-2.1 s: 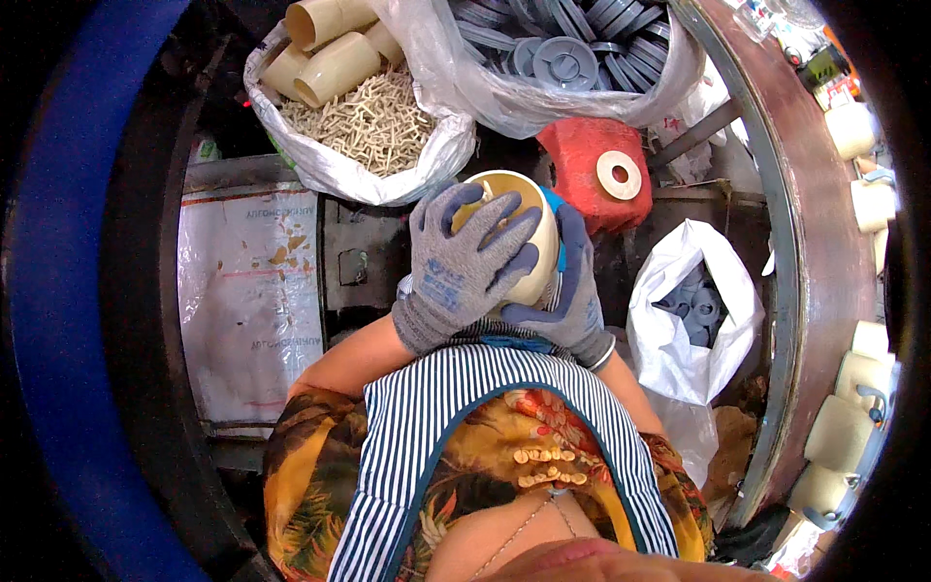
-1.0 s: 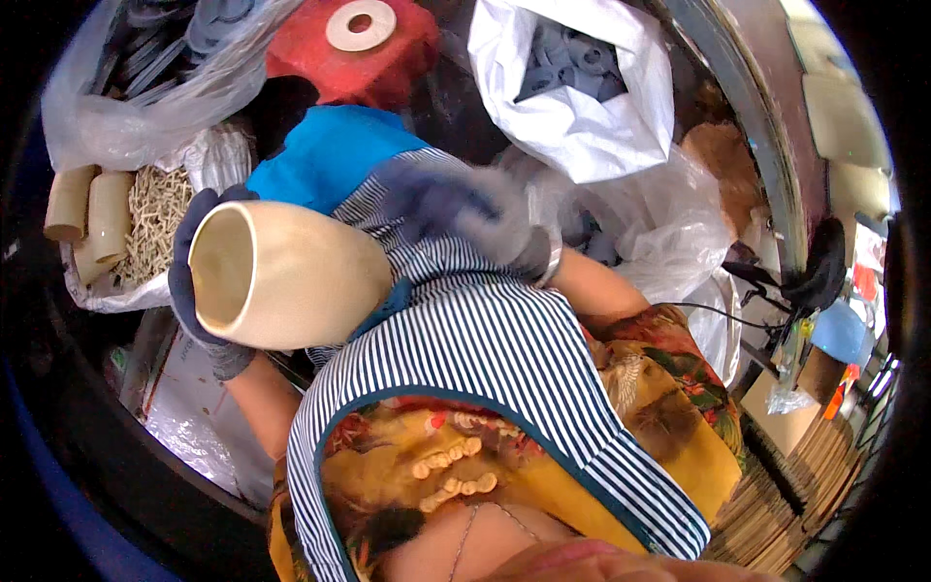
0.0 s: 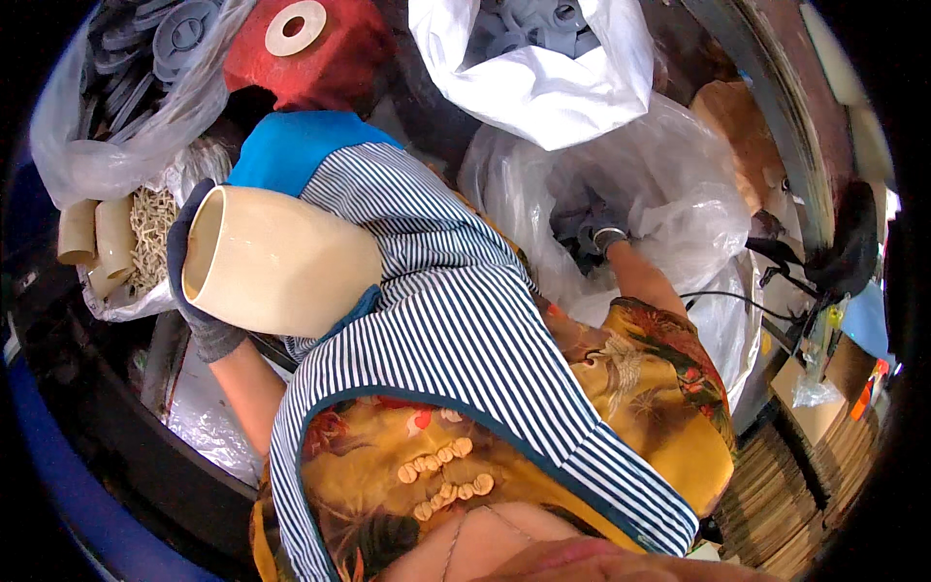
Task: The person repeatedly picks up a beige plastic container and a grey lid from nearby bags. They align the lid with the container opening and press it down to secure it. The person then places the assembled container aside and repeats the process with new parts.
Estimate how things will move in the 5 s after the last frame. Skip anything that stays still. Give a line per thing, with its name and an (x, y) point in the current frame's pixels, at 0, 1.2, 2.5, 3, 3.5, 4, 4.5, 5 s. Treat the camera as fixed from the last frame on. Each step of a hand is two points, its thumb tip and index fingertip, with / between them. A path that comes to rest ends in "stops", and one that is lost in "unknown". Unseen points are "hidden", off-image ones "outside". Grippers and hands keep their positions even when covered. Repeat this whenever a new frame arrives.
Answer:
beige plastic jug body: (281, 263) (275, 253) (285, 257) (265, 266) (288, 260) (267, 283) (167, 115) (211, 81)
grey jug top with spout and handle: hidden (546, 88) (219, 150) (217, 150) (238, 166) (219, 206) (127, 67) (182, 52)
cream ring-shaped disc: (295, 28) (295, 28) (295, 28) (295, 28) (295, 28) (299, 34) outside (128, 31)
left hand: (173, 235)/(199, 194) (196, 220)/(217, 190) (175, 198)/(223, 144) (175, 195)/(227, 142) (219, 200)/(240, 150) (206, 240)/(224, 183) (154, 95)/(112, 77) (236, 47)/(188, 19)
right hand: (593, 224)/(598, 211) (542, 121)/(565, 70) (216, 99)/(234, 89) (223, 101)/(233, 92) (249, 124)/(244, 109) (278, 55)/(277, 12) outside (151, 32)/(124, 23)

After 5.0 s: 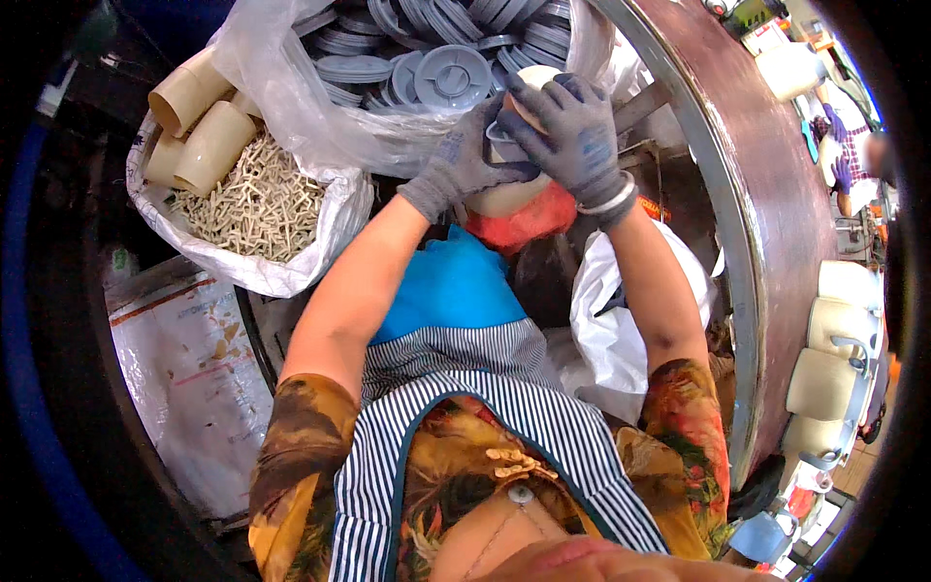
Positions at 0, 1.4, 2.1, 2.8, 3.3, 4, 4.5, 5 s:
beige plastic jug body: (509, 189) (330, 235) (377, 360) (418, 371) (760, 314) hidden hidden hidden
grey jug top with spout and handle: (509, 140) (254, 296) (268, 380) (317, 451) (869, 342) hidden hidden hidden
cream ring-shaped disc: (535, 90) hidden (547, 184) stops
grey round base lid: hidden (468, 113) (519, 345) hidden hidden hidden hidden hidden
left hand: (527, 177)/(505, 99) (247, 278)/(241, 254) (229, 324)/(266, 322) (378, 493)/(397, 484) (520, 449)/(586, 426) (421, 326)/(427, 289) (425, 343)/(437, 315) (519, 395)/(541, 333)
right hand: (538, 117)/(536, 75) (478, 125)/(471, 85) (501, 366)/(504, 296) (448, 313)/(430, 289) (783, 397)/(791, 391) (591, 400)/(591, 394) (546, 419)/(552, 406) (634, 385)/(616, 364)

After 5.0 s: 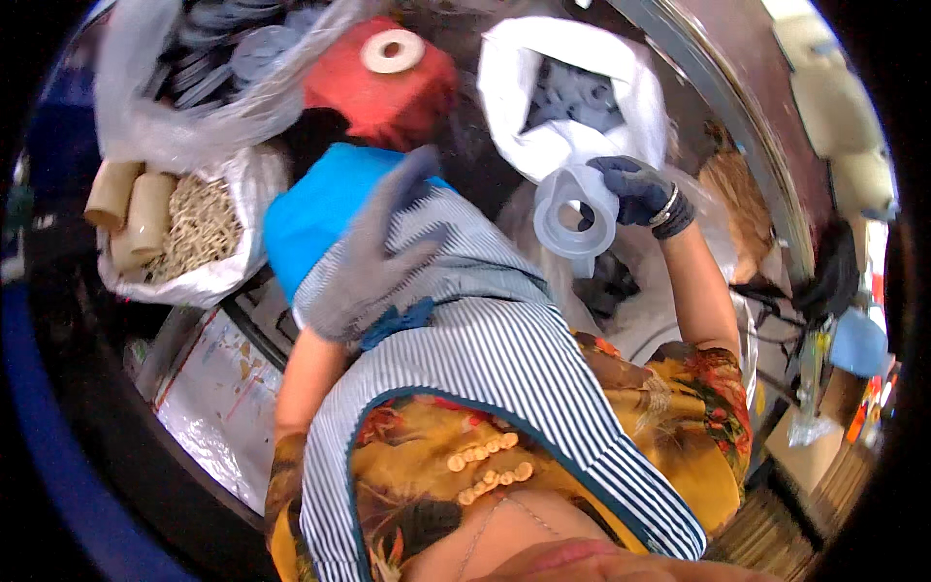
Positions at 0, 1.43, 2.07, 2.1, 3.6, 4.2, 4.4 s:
grey jug top with spout and handle: (575, 212) (448, 42) (384, 91) stops
beige plastic jug body: hidden (148, 356) (227, 334) (227, 333) (298, 289) (284, 277) (237, 304)
left hand: (434, 236)/(421, 163) (219, 372)/(206, 400) (214, 327)/(201, 344) (215, 327)/(200, 345) (362, 322)/(346, 291) (221, 261)/(208, 233) (234, 295)/(202, 251)
right hand: (600, 187)/(574, 177) (498, 72)/(523, 40) (462, 117)/(466, 78) (450, 125)/(450, 85) (349, 323)/(346, 226) (327, 327)/(337, 213) (327, 334)/(309, 251)

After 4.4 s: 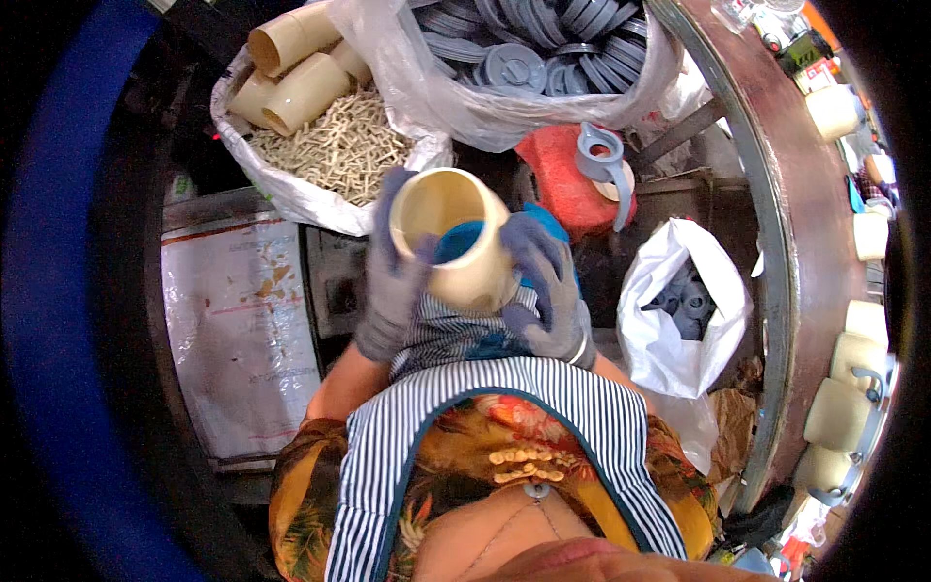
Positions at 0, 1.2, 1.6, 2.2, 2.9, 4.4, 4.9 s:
cream ring-shaped disc: (614, 179) (614, 179) (614, 179) (614, 179) (719, 190) hidden (609, 183)
grey jug top with spout and handle: (599, 153) (520, 202) (519, 207) (509, 220) (612, 122) (356, 218) (346, 252)
beige plastic jug body: (454, 240) (494, 294) (491, 297) (494, 299) (580, 168) (426, 163) (421, 202)
left hand: (438, 231)/(409, 175) (476, 186)/(523, 201) (498, 196)/(519, 209) (495, 228)/(502, 212) (601, 156)/(594, 85) (351, 208)/(349, 178) (338, 231)/(341, 208)
right hand: (504, 310)/(527, 236) (575, 199)/(567, 216) (572, 206)/(565, 217) (582, 201)/(589, 183) (735, 186)/(741, 171) (460, 74)/(459, 44) (551, 285)/(546, 242)

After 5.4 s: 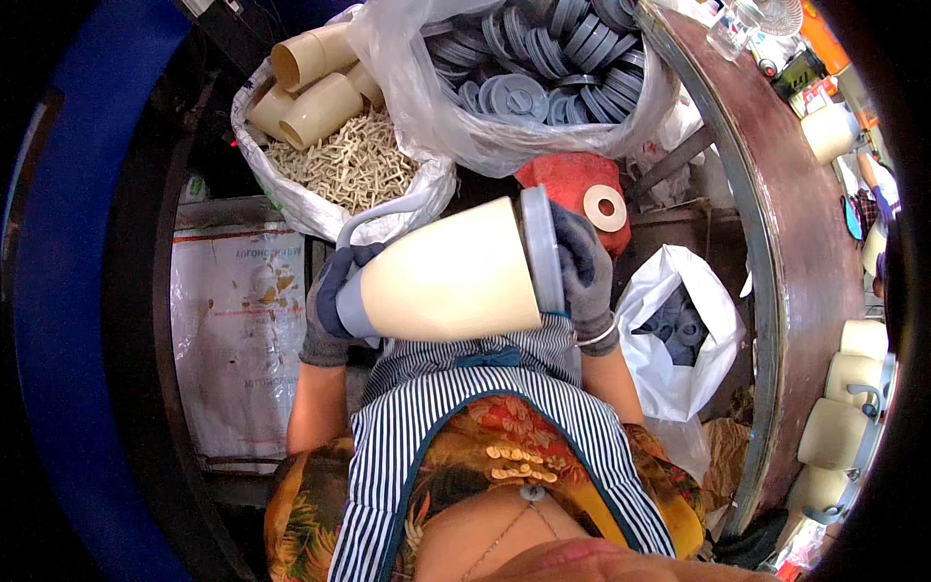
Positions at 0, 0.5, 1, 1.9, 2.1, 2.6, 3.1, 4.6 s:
grey jug top with spout and handle: (354, 303) (356, 293) (363, 299) (366, 313) (369, 317) (335, 265) (354, 271) hidden
beige plastic jug body: (448, 275) (455, 295) (459, 312) (458, 332) (454, 347) (449, 254) (486, 272) hidden
grey round base lid: (543, 250) (554, 295) (555, 319) (549, 346) (537, 366) (555, 259) (580, 279) hidden
left hand: (341, 254)/(369, 254) (373, 229)/(422, 227) (419, 242)/(460, 231) (394, 249)/(435, 251) (400, 253)/(439, 255) (328, 231)/(334, 206) (346, 259)/(353, 226) (487, 289)/(500, 262)
right hand: (552, 257)/(554, 215) (539, 320)/(550, 264) (542, 366)/(538, 315) (533, 397)/(524, 375) (533, 400)/(517, 407) (671, 261)/(679, 216) (607, 251)/(584, 210) (675, 412)/(674, 399)

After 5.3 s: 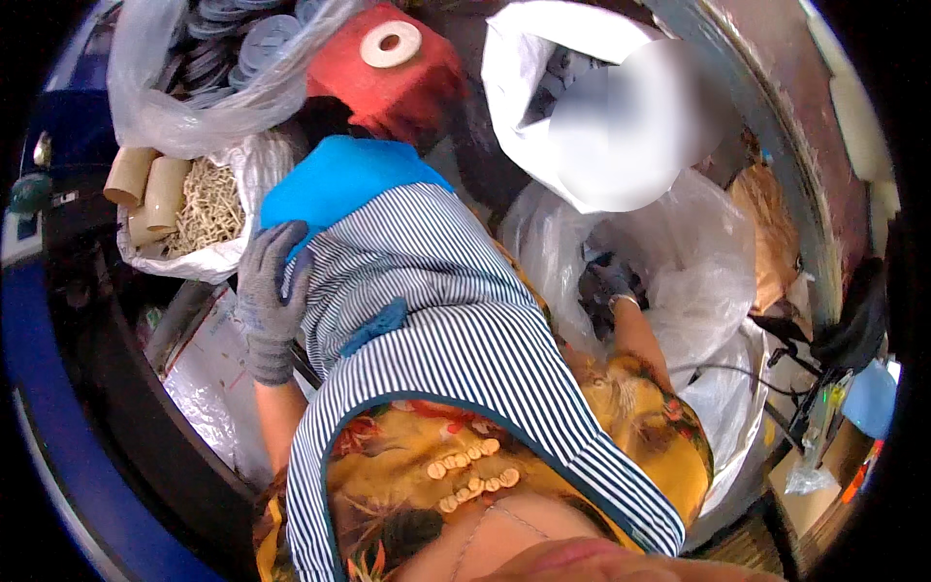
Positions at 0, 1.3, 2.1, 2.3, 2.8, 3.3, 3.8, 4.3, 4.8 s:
grey jug top with spout and handle: hidden (356, 24) (337, 35) (337, 35) (337, 35) (337, 35) (337, 35) (337, 35) (367, 26)
beige plastic jug body: hidden hidden (281, 357) (303, 388) (195, 385) (256, 242) (286, 260) (263, 240) (244, 258)
small beige plastic sprue: hidden hidden hidden hidden (203, 360) (250, 225) hidden hidden hidden
left hand: (303, 254)/(296, 225) (228, 257)/(232, 237) (245, 342)/(221, 355) (299, 360)/(283, 358) (223, 388)/(194, 375) (312, 280)/(285, 243) (197, 200)/(217, 207) (188, 199)/(179, 174) (222, 209)/(243, 167)
right hand: (593, 264)/(605, 257) (423, 30)/(429, 8) (453, 39)/(460, 9) (418, 44)/(414, 13) (268, 258)/(214, 208) (345, 260)/(275, 168) (375, 272)/(296, 190) (331, 231)/(278, 159) (403, 20)/(414, 3)

